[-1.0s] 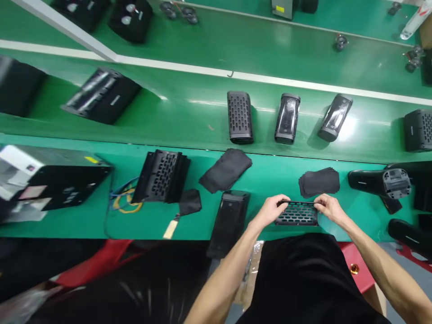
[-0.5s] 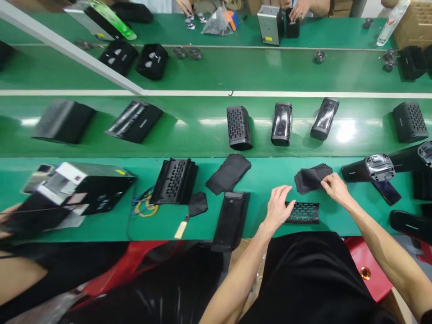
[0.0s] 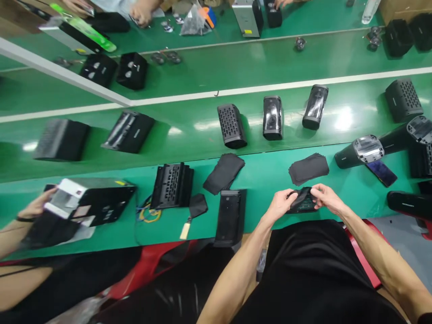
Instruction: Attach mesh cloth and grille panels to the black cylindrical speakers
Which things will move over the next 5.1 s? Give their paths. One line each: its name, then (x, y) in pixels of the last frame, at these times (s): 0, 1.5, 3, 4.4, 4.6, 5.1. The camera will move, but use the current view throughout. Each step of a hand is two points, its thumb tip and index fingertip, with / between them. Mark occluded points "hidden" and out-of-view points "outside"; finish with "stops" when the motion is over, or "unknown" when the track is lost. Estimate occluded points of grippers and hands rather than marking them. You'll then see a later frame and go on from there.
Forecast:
black cylindrical speaker: (315, 106) (315, 106) (315, 106) (331, 98) (353, 4) (333, 109)
black perforated grille panel: (302, 205) (301, 203) (297, 195) (246, 186) (246, 177) (261, 176)
black mesh cloth: (303, 197) (301, 203) (295, 195) (237, 185) (240, 177) (257, 179)
left hand: (297, 194)/(298, 199) (287, 197)/(284, 194) (277, 189)/(276, 188) (234, 174)/(255, 172) (231, 167)/(255, 163) (233, 175)/(271, 164)
right hand: (308, 192)/(313, 193) (315, 190)/(317, 190) (313, 184)/(314, 183) (305, 84)/(311, 91) outside/(346, 8) (335, 129)/(305, 116)

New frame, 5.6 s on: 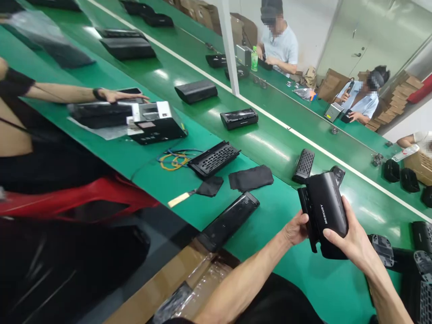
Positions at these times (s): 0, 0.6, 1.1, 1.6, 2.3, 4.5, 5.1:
black cylindrical speaker: (328, 214) (323, 216) (320, 210) (322, 229) (327, 235) (323, 184) (323, 184)
black perforated grille panel: (307, 219) hidden hidden hidden (314, 251) (325, 184) (325, 184)
black perforated grille panel: (215, 157) (215, 157) (215, 157) (215, 157) (215, 157) (215, 157) (210, 166)
black mesh cloth: (251, 177) (251, 177) (251, 177) (251, 177) (251, 177) (251, 177) (260, 179)
left hand: (309, 217)/(323, 209) (316, 217)/(326, 207) (323, 210)/(325, 202) (310, 223)/(316, 187) (302, 229)/(311, 222) (194, 175)/(183, 181) (190, 171)/(184, 182)
right hand: (324, 227)/(344, 197) (321, 232)/(336, 199) (320, 240)/(349, 211) (343, 260)/(352, 234) unknown

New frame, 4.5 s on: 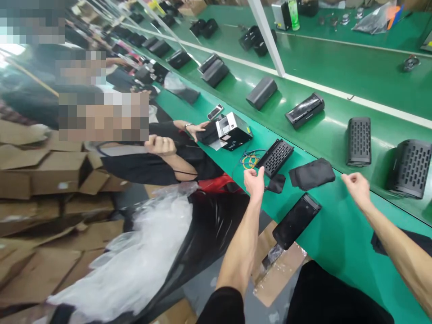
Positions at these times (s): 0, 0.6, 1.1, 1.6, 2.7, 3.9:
black perforated grille panel: (275, 157) (272, 160) (316, 159) (330, 174) (427, 302) (427, 302)
black mesh cloth: (313, 174) (320, 169) (328, 173) (397, 238) outside outside
left hand: (263, 169)/(257, 175) (259, 166)/(258, 174) (300, 162)/(298, 166) (314, 170)/(308, 174) (394, 260)/(378, 242) (389, 263)/(383, 246)
right hand: (343, 173)/(348, 177) (332, 173)/(331, 173) (335, 176)/(337, 182) (396, 236)/(384, 226) outside outside

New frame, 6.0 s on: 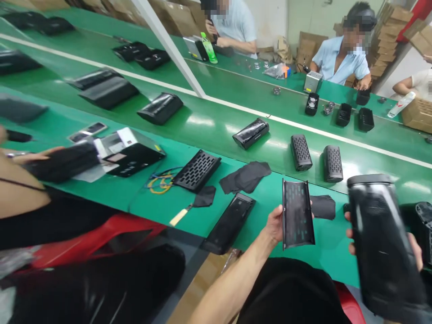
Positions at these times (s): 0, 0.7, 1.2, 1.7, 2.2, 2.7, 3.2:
black cylindrical speaker: hidden (317, 240) (316, 239) (312, 228) (322, 223) (331, 223) (321, 241)
black perforated grille panel: (298, 213) (306, 231) (305, 230) hidden hidden hidden hidden
left hand: (281, 207)/(310, 201) (305, 229)/(318, 213) (302, 228)/(316, 209) (306, 222)/(311, 202) (299, 221)/(294, 183) (297, 225)/(301, 204) (312, 246)/(308, 210)

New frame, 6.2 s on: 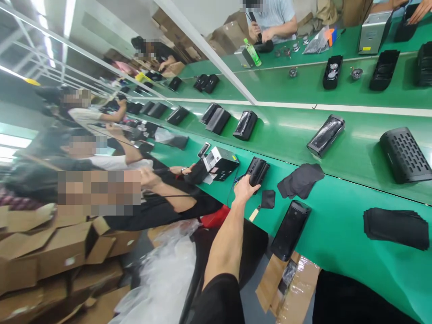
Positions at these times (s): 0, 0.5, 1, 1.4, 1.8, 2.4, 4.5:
black perforated grille panel: (257, 171) (257, 174) (259, 171) (339, 189) (339, 186) (334, 208) (367, 303)
black mesh cloth: (396, 228) (396, 228) (396, 228) (396, 228) (396, 228) (408, 227) (362, 257)
left hand: (259, 184)/(253, 178) (258, 189)/(248, 187) (252, 182)/(246, 181) (322, 185)/(321, 177) (316, 180)/(314, 174) (313, 194)/(305, 188) (343, 255)/(346, 239)

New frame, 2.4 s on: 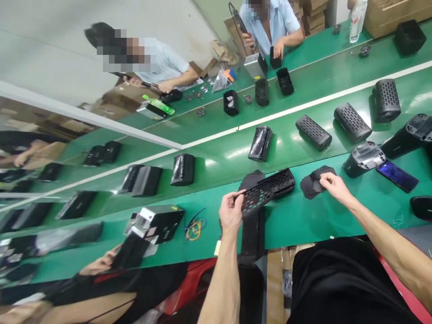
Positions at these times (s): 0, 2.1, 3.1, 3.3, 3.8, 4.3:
black perforated grille panel: (260, 195) (302, 222) (309, 221) stops
black mesh cloth: (319, 179) (302, 220) (308, 222) stops
left hand: (243, 194)/(240, 194) (284, 226)/(285, 213) (288, 219)/(293, 211) stops
right hand: (320, 180)/(321, 185) (318, 218)/(322, 203) (323, 209)/(334, 213) (323, 212)/(334, 214) (323, 210)/(334, 214) (324, 209)/(335, 213)

